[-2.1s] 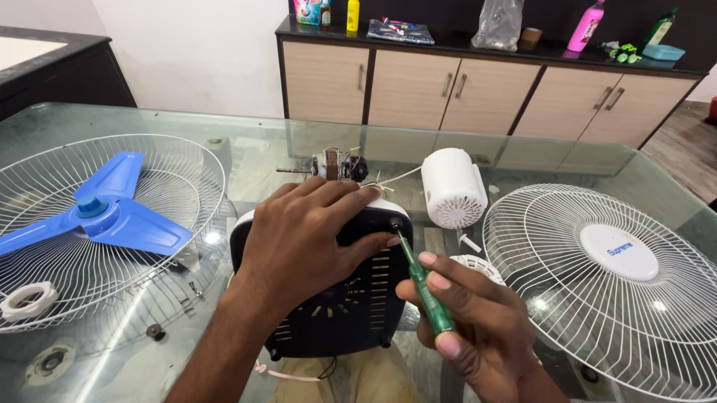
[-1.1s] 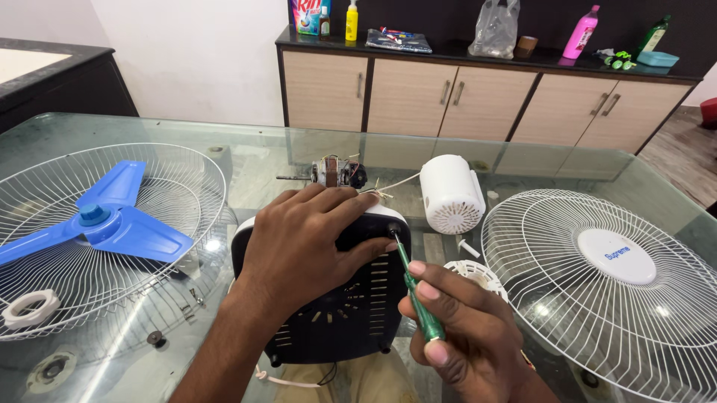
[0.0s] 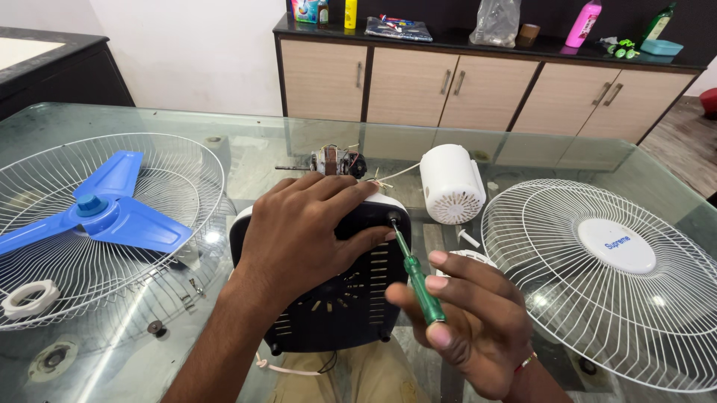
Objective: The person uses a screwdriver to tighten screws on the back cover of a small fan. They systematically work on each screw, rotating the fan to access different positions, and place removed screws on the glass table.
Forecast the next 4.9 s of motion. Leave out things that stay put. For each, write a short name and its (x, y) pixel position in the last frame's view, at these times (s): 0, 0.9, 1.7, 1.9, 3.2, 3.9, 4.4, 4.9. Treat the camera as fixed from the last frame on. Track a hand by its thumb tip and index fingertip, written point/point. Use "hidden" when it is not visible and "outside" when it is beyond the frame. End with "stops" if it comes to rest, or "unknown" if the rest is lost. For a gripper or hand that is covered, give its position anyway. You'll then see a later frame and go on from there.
right hand: (398, 308)/(435, 321) (407, 332)/(411, 320) (431, 325)/(423, 274) (410, 319)/(413, 306) (404, 331)/(419, 286) (405, 318)/(405, 318) (421, 327)/(422, 278) (389, 314)/(400, 325)

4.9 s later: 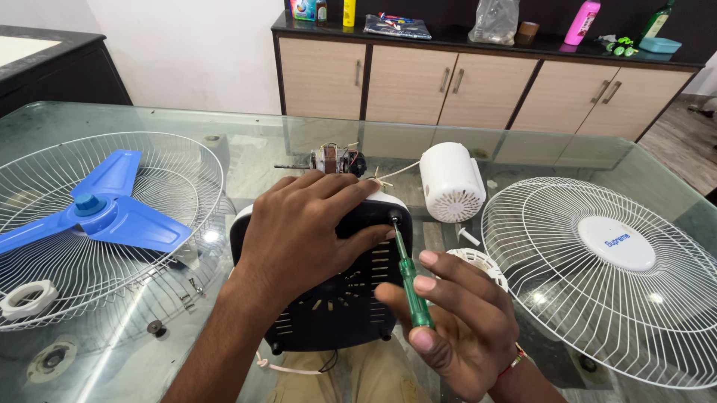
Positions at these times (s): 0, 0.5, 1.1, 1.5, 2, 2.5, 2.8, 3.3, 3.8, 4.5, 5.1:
green screwdriver: (411, 284) (412, 282) (420, 283) (420, 273) (422, 273) (422, 279) (429, 274) (429, 279) (433, 279) (436, 282) (428, 286)
left hand: (391, 239)/(370, 188) (390, 240)/(369, 187) (392, 242)/(367, 188) (393, 241)/(370, 188) (393, 239)/(372, 188) (399, 239)/(382, 187) (399, 238)/(398, 191) (395, 235)/(401, 212) (398, 234)/(401, 214) (402, 235)/(395, 217) (400, 235)/(395, 220)
right hand: (389, 312)/(401, 323) (409, 337)/(410, 292) (424, 326)/(429, 300) (417, 313)/(427, 257) (408, 313)/(427, 302) (406, 305)/(423, 313) (426, 287)/(445, 304) (409, 290)/(437, 310) (422, 287)/(442, 299) (418, 295)/(437, 312) (402, 306)/(417, 316)

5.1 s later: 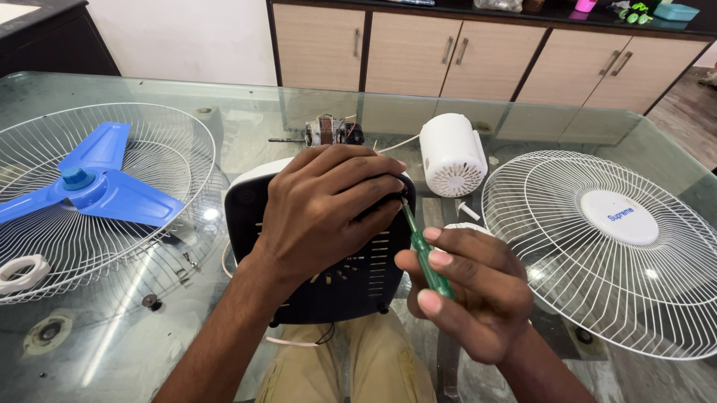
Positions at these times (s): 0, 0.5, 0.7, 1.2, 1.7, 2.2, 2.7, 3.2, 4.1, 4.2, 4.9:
green screwdriver: (426, 255) (428, 253) (426, 252) (433, 249) (428, 251) (425, 256) (425, 255) (425, 254) (434, 249) (439, 247) (423, 253)
right hand: (399, 277)/(414, 284) (408, 265)/(438, 284) (397, 261)/(432, 285) (420, 257)/(440, 274) (401, 261)/(426, 279) (396, 264)/(420, 289) (398, 269)/(417, 282) (403, 263)/(422, 278) (430, 279)/(440, 278) (422, 269)/(442, 277) (407, 280)/(416, 264)

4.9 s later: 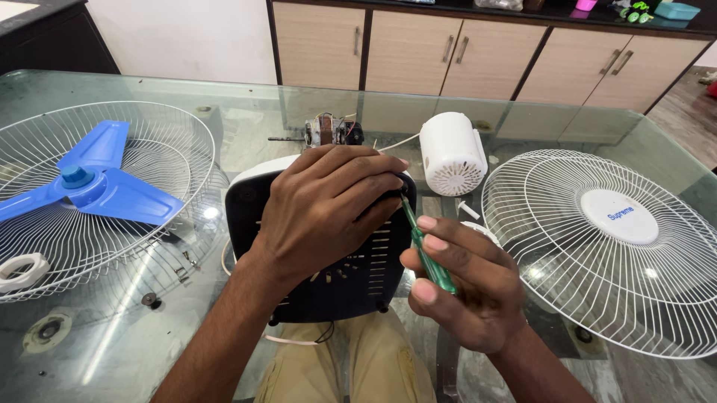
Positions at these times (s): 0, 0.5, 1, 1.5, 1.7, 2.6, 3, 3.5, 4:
right hand: (409, 278)/(418, 262) (389, 269)/(414, 296) (402, 277)/(411, 283) (402, 268)/(417, 283) (398, 264)/(434, 277) (400, 271)/(419, 277) (409, 266)/(427, 277) (412, 276)/(429, 263) (412, 265)/(417, 285)

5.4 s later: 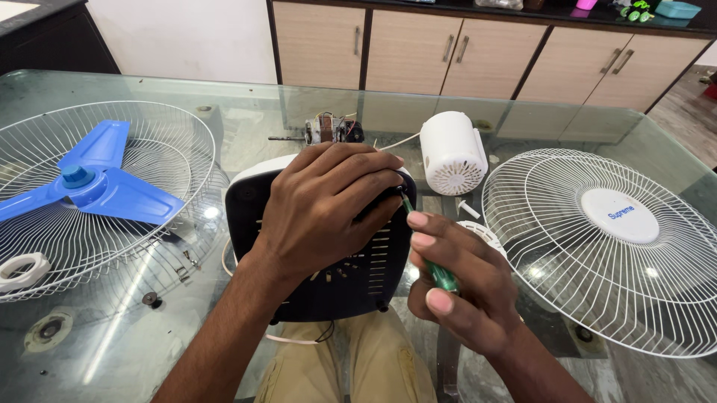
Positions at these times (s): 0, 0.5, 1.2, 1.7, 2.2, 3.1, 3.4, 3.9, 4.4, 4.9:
green screwdriver: (427, 249) (411, 257) (430, 257) (531, 210) (470, 230) (443, 246) (441, 229) (451, 226) (457, 226) (454, 230)
black and white fan base: (323, 242) (322, 241) (325, 243) (325, 243) (325, 244) (324, 240) (326, 240) (334, 241) stops
small black rubber foot with screw: (400, 189) (400, 190) (409, 192) (411, 195) (403, 190) (336, 225) (232, 186) (116, 238) (137, 296) (138, 300)
left hand: (399, 200)/(393, 179) (399, 200)/(393, 178) (399, 198)/(402, 167) (406, 201)/(406, 178) (397, 195)/(398, 168) (327, 226)/(347, 212) (240, 181)/(255, 167) (125, 215)/(135, 209) (139, 284)/(130, 289) (136, 291)/(138, 274)
right hand: (414, 261)/(429, 283) (387, 270)/(394, 294) (407, 302)/(427, 290) (517, 168)/(532, 132) (414, 201)/(407, 210) (387, 232)/(379, 238) (391, 220)/(382, 198) (402, 219)/(395, 208) (409, 216)/(405, 209) (403, 223)/(399, 213)

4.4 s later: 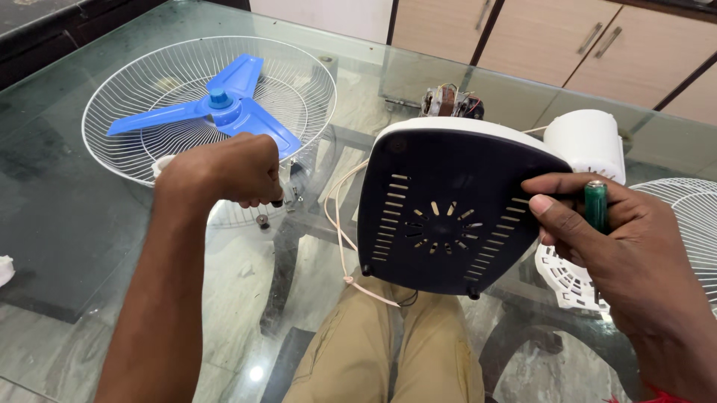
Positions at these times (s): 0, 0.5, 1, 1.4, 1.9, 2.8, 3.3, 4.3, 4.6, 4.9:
green screwdriver: (597, 227) (593, 231) (597, 228) (608, 239) (598, 263) (538, 254) (511, 267) (482, 282) (484, 281) (487, 279)
black and white fan base: (446, 210) (451, 209) (451, 208) (453, 210) (460, 212) (504, 173) (501, 119) (488, 107) stops
left hand: (269, 196)/(261, 198) (260, 202)/(264, 189) (265, 192)/(268, 190) (295, 198)/(292, 195) (380, 236)/(384, 192) (450, 199)/(442, 204) (447, 138)/(450, 157) (435, 127)/(446, 158) stops
right hand: (541, 202)/(534, 195) (533, 207)/(527, 197) (541, 201)/(532, 195) (637, 161)/(564, 193) (623, 228)/(576, 238) (506, 274)/(533, 235) (470, 285)/(506, 249) (435, 297)/(478, 264) (435, 296)/(479, 263) (438, 292)/(483, 258)

